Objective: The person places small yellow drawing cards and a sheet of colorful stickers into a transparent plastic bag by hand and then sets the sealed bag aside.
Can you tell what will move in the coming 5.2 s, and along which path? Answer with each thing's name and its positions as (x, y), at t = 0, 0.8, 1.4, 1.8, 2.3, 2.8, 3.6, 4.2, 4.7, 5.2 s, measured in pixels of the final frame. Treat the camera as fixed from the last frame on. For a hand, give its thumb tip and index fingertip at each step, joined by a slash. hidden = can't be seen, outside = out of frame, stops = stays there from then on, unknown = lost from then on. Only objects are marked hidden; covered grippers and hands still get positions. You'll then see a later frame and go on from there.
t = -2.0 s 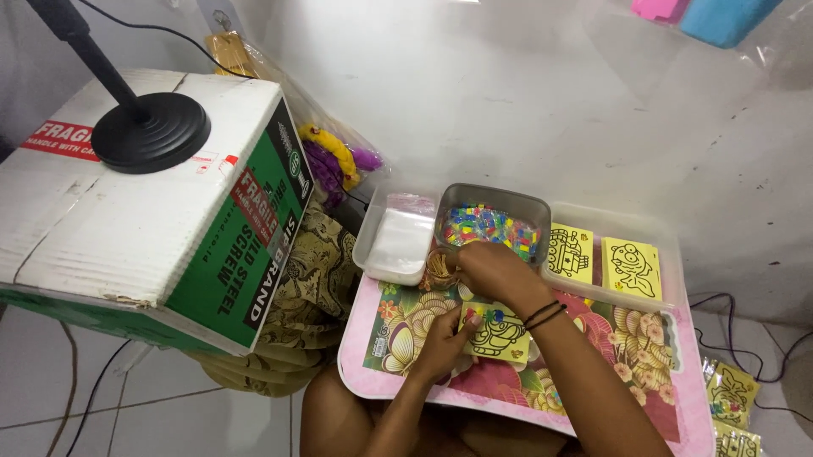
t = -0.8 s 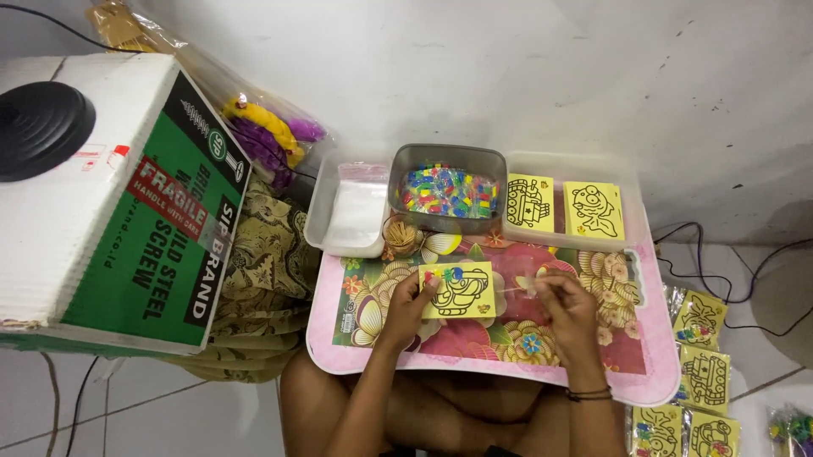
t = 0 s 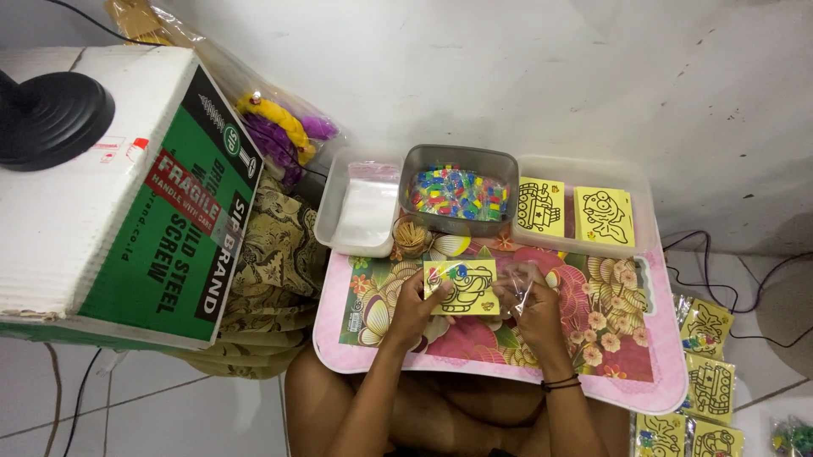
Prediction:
clear bag with yellow car card and colorful pieces: (465, 288) (463, 290) (463, 280) (495, 313) (480, 320) (481, 317) (484, 317) (478, 304) (485, 298) (488, 303)
left hand: (450, 283)/(448, 281) (456, 294)/(449, 281) (457, 285)/(449, 276) (440, 281)/(449, 268) (455, 291)/(444, 260) (456, 292)/(454, 268) (459, 293)/(446, 266) (452, 295)/(452, 274) (452, 285)/(452, 271) (458, 292)/(459, 279)
right hand: (493, 293)/(492, 286) (510, 290)/(491, 284) (511, 297)/(540, 255) (527, 288)/(565, 252) (505, 297)/(516, 263) (502, 296)/(501, 284) (507, 291)/(505, 289) (502, 295)/(500, 280) (505, 287)/(506, 277) (507, 291)/(508, 281)

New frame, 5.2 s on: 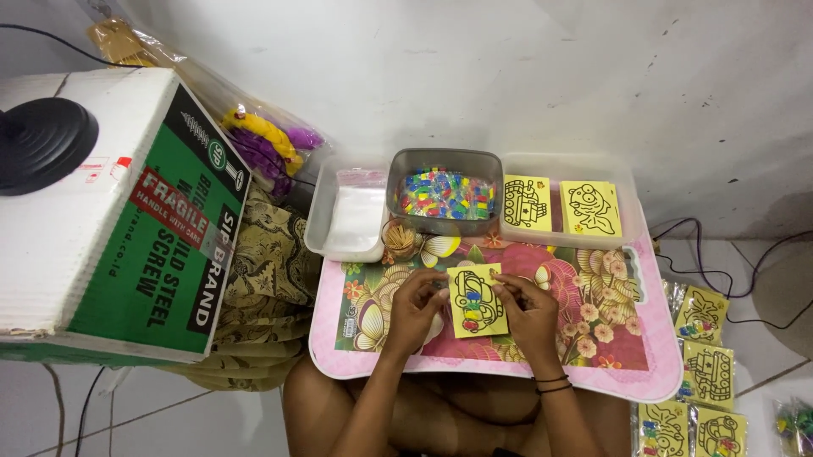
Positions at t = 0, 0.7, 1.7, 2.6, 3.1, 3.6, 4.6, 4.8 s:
right hand: (496, 287)/(496, 277) (496, 286)/(497, 272) (497, 281)/(497, 278) (497, 288)/(509, 257) (502, 283)/(515, 262) (486, 292)/(486, 281) (494, 287)/(489, 272) (493, 291)/(488, 274)

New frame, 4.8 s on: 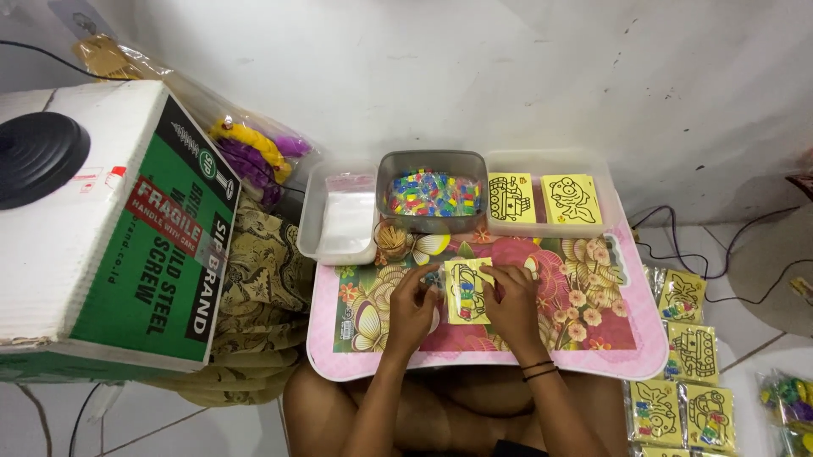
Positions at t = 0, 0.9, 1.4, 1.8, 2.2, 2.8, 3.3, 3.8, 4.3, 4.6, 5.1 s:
clear bag with yellow car card and colorful pieces: (467, 291) (621, 319) (742, 342) (714, 339) (697, 294) (679, 280) hidden hidden hidden hidden hidden
left hand: (432, 289)/(440, 267) (436, 282)/(445, 273) (436, 285)/(442, 278) (431, 289)/(436, 281) (425, 292)/(430, 287) (426, 288)/(431, 281) (443, 292)/(449, 285) (455, 292)/(457, 277) (350, 221)/(360, 217) (346, 232)/(345, 229) (349, 231)/(344, 229)
right hand: (485, 285)/(479, 269) (645, 323)/(636, 303) (767, 349)/(771, 329) (735, 342)/(735, 325) (719, 299)/(711, 282) (654, 292)/(654, 275) (692, 269)/(732, 238) (475, 287)/(482, 259) (462, 287)/(471, 261) stops

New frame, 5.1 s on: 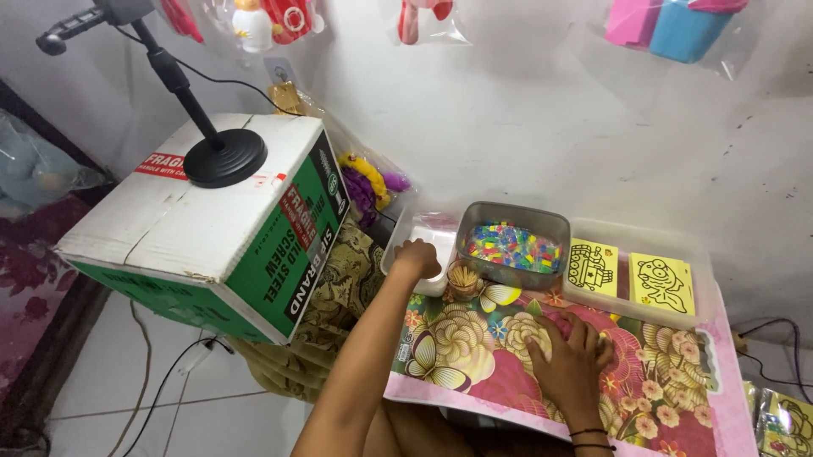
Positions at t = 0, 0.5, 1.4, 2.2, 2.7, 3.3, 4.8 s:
small transparent plastic bag: (433, 244) (455, 243) (536, 349) (523, 354) (532, 359) stops
left hand: (429, 265)/(424, 263) (437, 244)/(445, 234) (544, 343)/(536, 308) (543, 345)/(536, 339) (538, 339)/(541, 333) (535, 347)/(531, 334) (527, 335)/(533, 340)
right hand: (527, 342)/(541, 320) (538, 346)/(545, 328) (564, 339)/(562, 340) (561, 352)/(551, 345) (577, 331)/(560, 345) (568, 347)/(564, 342) (563, 344)/(561, 352)

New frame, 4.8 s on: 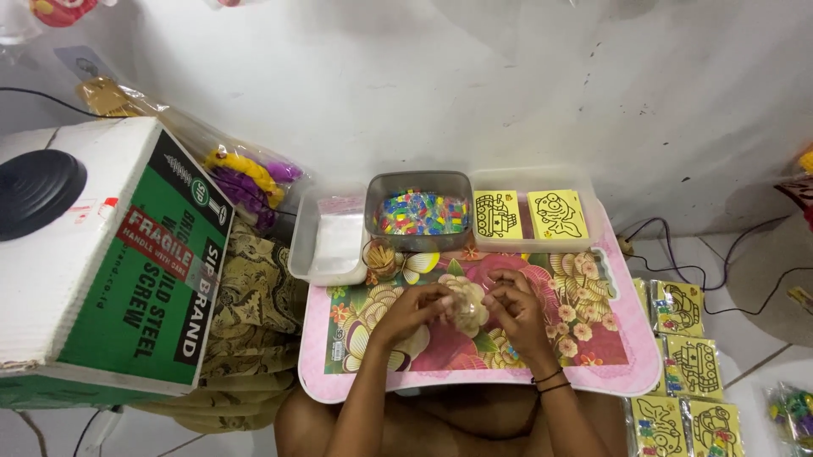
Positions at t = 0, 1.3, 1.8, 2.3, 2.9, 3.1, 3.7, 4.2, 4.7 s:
yellow card with ship drawing: (498, 215) (498, 215) (495, 210) (498, 205) (545, 236) (548, 277) (553, 269) (518, 269) (515, 273)
right hand: (483, 300)/(483, 308) (534, 254)/(529, 253) (506, 229)/(530, 233) (511, 223)/(519, 221) (569, 215)/(565, 201) (571, 265)/(561, 251) (571, 286)/(566, 273) (538, 291)/(538, 289) (539, 291)/(536, 287)

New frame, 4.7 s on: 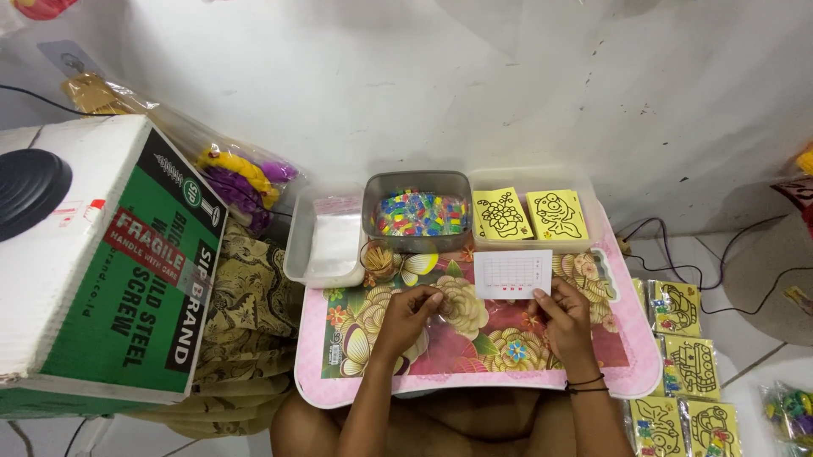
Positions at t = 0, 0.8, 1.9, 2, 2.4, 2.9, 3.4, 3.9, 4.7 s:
small transparent plastic bag: (447, 324) (452, 325) (445, 323) (446, 324) (452, 330) (461, 311) (459, 302) (455, 298) (471, 300)
yellow card with ship drawing: (513, 274) (513, 267) (502, 290) (499, 295) (495, 310) (512, 302) (520, 299) (506, 301) (505, 300)
left hand: (440, 298)/(448, 301) (445, 307)/(447, 304) (440, 299)/(447, 290) (440, 302)/(448, 292) (443, 309)/(454, 306) (443, 303)/(453, 293) (396, 279)/(436, 273) (431, 296)/(428, 270) (424, 288)/(428, 267)
right hand: (538, 293)/(534, 288) (532, 289)/(529, 286) (531, 295)/(527, 296) (530, 297)/(527, 302) (512, 317)/(515, 304) (521, 306)/(528, 288) (531, 309)/(532, 299) (554, 331)/(514, 292) (524, 300)/(524, 285)

